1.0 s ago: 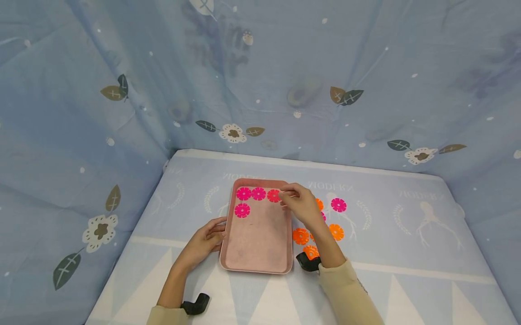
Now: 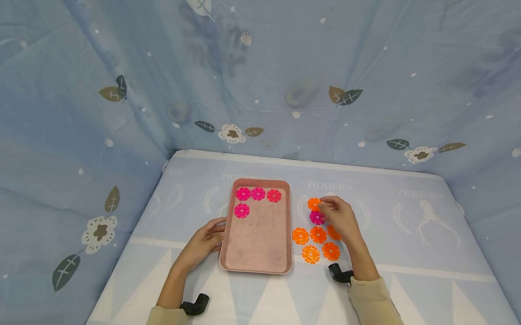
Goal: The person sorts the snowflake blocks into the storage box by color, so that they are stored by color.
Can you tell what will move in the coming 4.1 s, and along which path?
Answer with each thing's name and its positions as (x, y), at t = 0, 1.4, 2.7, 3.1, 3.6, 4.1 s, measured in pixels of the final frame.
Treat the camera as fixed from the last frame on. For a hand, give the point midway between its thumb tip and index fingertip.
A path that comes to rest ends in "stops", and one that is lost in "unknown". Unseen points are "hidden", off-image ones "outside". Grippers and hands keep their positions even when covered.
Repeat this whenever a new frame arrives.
pink snowflake block: (317, 218) (316, 217) (302, 201) (281, 197) (261, 199) (259, 209)
right hand: (317, 203) (318, 217) (307, 197) (284, 191) (262, 194) (258, 203)

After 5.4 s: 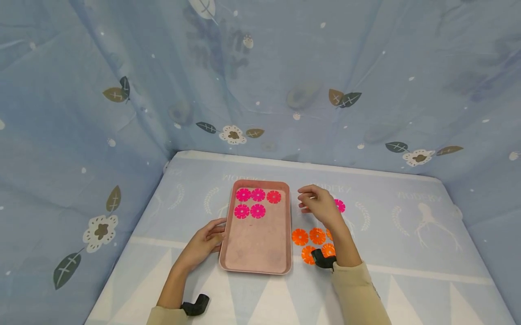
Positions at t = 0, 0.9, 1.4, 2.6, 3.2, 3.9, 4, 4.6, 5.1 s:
pink snowflake block: (339, 206) (339, 206) (339, 206) (338, 206) (338, 207) (323, 198) (319, 198) (292, 195) (274, 199)
right hand: (298, 194) (327, 195) (337, 195) (342, 206) (341, 202) (326, 194) (321, 194) (293, 191) (274, 195)

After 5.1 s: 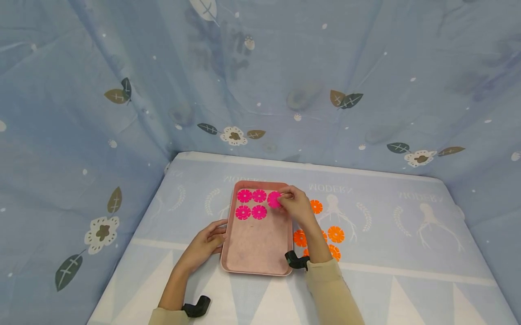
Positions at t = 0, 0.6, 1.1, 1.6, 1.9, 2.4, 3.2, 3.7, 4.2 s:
pink snowflake block: (276, 200) (275, 212) stops
right hand: (276, 196) (276, 203) (283, 197) (296, 201) (301, 203) (308, 208) (332, 217) (338, 230) (335, 234)

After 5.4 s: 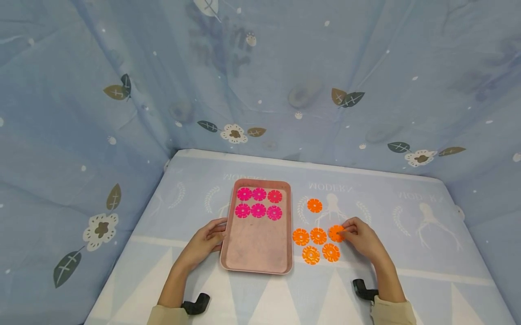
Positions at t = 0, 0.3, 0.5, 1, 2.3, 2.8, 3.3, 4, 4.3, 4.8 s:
orange snowflake block: (336, 233) (337, 232) (337, 232) (329, 226) (270, 213) (246, 215) (241, 227) stops
right hand: (340, 232) (341, 229) (340, 227) (332, 221) (271, 207) (246, 210) (240, 222) (250, 213) (263, 209) (282, 209)

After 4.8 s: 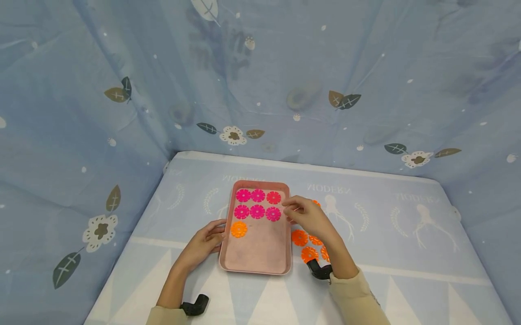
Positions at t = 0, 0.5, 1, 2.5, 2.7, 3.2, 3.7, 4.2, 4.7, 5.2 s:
orange snowflake block: (316, 238) (316, 238) (316, 238) (318, 237) (318, 237) (320, 235) (317, 229) (303, 222) (281, 213) (259, 213)
right hand: (281, 210) (304, 213) (319, 221) (317, 236) (318, 235) (321, 231) (318, 225) (303, 218) (281, 207) (260, 208)

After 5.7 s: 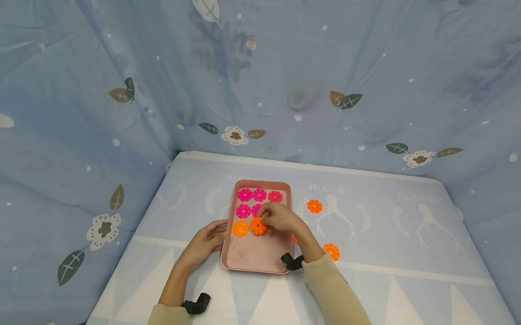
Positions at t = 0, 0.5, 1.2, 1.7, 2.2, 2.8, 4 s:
right hand: (258, 220) (261, 220) (290, 213) (313, 223) (329, 238) (329, 252) (334, 245)

